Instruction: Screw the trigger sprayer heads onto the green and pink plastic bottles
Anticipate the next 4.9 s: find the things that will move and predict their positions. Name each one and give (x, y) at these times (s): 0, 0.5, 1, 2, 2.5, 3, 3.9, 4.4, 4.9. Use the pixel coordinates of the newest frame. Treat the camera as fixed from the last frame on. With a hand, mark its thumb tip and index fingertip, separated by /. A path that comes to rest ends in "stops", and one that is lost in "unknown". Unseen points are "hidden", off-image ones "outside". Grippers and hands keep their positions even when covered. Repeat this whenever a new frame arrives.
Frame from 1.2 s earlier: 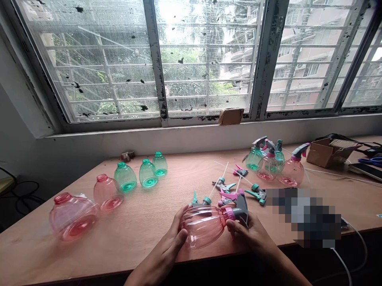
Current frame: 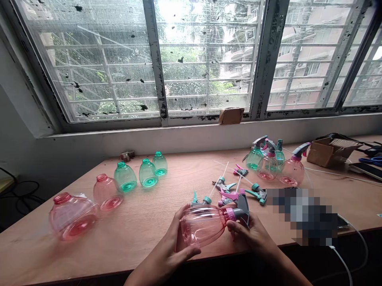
left hand: (198, 247)/(189, 204) (197, 244)/(189, 205) (194, 238)/(190, 207) (191, 238)/(190, 210) (188, 234)/(189, 209) (195, 245)/(188, 208) (199, 250)/(190, 205) (198, 250)/(191, 207) (201, 253)/(190, 211)
right hand: (226, 221)/(223, 214) (226, 222)/(223, 214) (227, 222)/(224, 217) (226, 223)/(224, 216) (227, 223)/(227, 220) (226, 223)/(223, 215) (230, 209)/(236, 224) (225, 222)/(224, 219) (227, 216)/(228, 225)

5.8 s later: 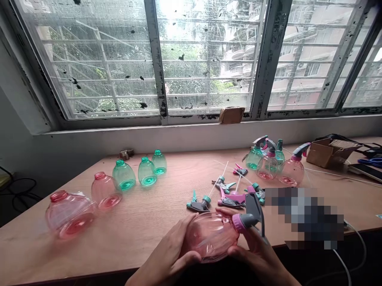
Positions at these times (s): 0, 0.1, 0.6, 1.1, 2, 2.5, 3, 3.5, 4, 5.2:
pink spray bottle with grey trigger head: (213, 236) (231, 204) (233, 151) (233, 152) (234, 156) stops
green plastic bottle: (147, 172) (147, 172) (147, 172) (147, 172) (147, 172) (153, 179) (185, 223) (181, 222) (186, 223) (194, 221)
teal and grey trigger sprayer head: (199, 205) (199, 205) (199, 205) (199, 205) (199, 205) (191, 232) (223, 214) (252, 197) (260, 198) (236, 214)
left hand: (203, 257)/(202, 215) (202, 255)/(201, 216) (206, 260)/(207, 234) (205, 265)/(207, 242) (122, 178)/(109, 167) (159, 170)/(158, 165) (193, 242)/(175, 205) (182, 233)/(174, 203) (185, 237)/(180, 205) (189, 240)/(182, 204)
right hand: (229, 248)/(223, 216) (244, 211)/(241, 192) (235, 143)/(239, 140) unknown

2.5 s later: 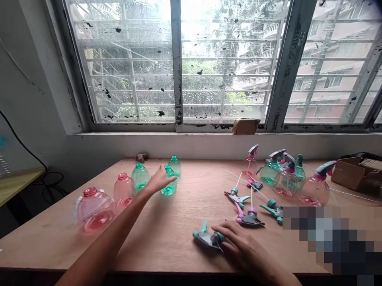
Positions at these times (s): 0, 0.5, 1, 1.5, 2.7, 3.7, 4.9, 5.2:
green plastic bottle: (168, 182) (200, 230) (197, 228) (202, 230) (210, 229) (213, 233) (218, 235) (217, 233)
teal and grey trigger sprayer head: (209, 239) (243, 225) (274, 210) (283, 213) (256, 227) (257, 225) (261, 221) (261, 221)
left hand: (175, 174)/(173, 169) (208, 250)/(191, 210) (198, 240)/(192, 208) (200, 244)/(197, 210) (204, 248)/(198, 209) (202, 240)/(199, 211) (205, 248)/(201, 213) (205, 252)/(198, 210)
right hand: (226, 241)/(211, 229) (243, 225)/(238, 209) (266, 214)/(255, 210) (276, 216)/(261, 207) (238, 229)/(237, 221) (238, 233)/(236, 226) (243, 227)/(242, 227) (243, 225)/(241, 228)

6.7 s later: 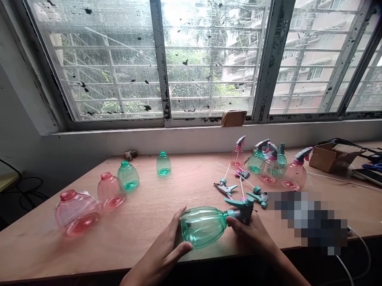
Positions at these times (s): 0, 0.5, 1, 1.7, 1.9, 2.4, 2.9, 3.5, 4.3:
left hand: (190, 243)/(186, 208) (194, 254)/(188, 207) (194, 250)/(187, 206) (193, 248)/(187, 207) (188, 235)/(186, 208) (193, 248)/(187, 208) (188, 234)/(187, 209) (190, 239)/(186, 207) (187, 230)/(185, 207)
right hand: (226, 218)/(226, 216) (226, 218)/(226, 217) (226, 218)/(225, 220) (226, 218)/(224, 217) (226, 218)/(224, 215) (225, 218)/(225, 219) (225, 219)/(226, 220) (225, 219)/(229, 225) (224, 219)/(230, 226)

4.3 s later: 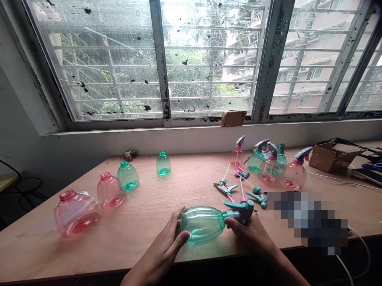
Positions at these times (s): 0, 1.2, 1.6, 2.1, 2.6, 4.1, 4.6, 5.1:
left hand: (187, 230)/(185, 207) (188, 236)/(184, 207) (192, 251)/(185, 207) (190, 242)/(185, 207) (186, 234)/(186, 208) (187, 235)/(184, 206) (190, 240)/(185, 207) (186, 234)/(185, 209)
right hand: (224, 219)/(230, 226) (224, 220)/(222, 217) (224, 219)/(221, 215) (224, 220)/(222, 216) (224, 220)/(223, 221) (224, 222)/(220, 214) (223, 221)/(223, 218) (223, 222)/(223, 214)

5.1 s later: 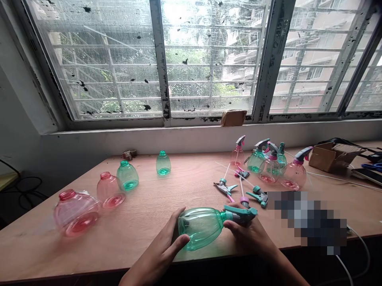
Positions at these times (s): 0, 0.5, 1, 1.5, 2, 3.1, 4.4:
left hand: (186, 234)/(185, 209) (194, 253)/(186, 208) (189, 241)/(186, 208) (188, 239)/(186, 208) (192, 245)/(186, 208) (191, 244)/(186, 208) (193, 253)/(187, 208)
right hand: (223, 221)/(223, 214) (223, 220)/(224, 224) (223, 222)/(224, 222) (224, 221)/(224, 223) (223, 219)/(225, 221) (225, 219)/(225, 216) (225, 218)/(225, 220)

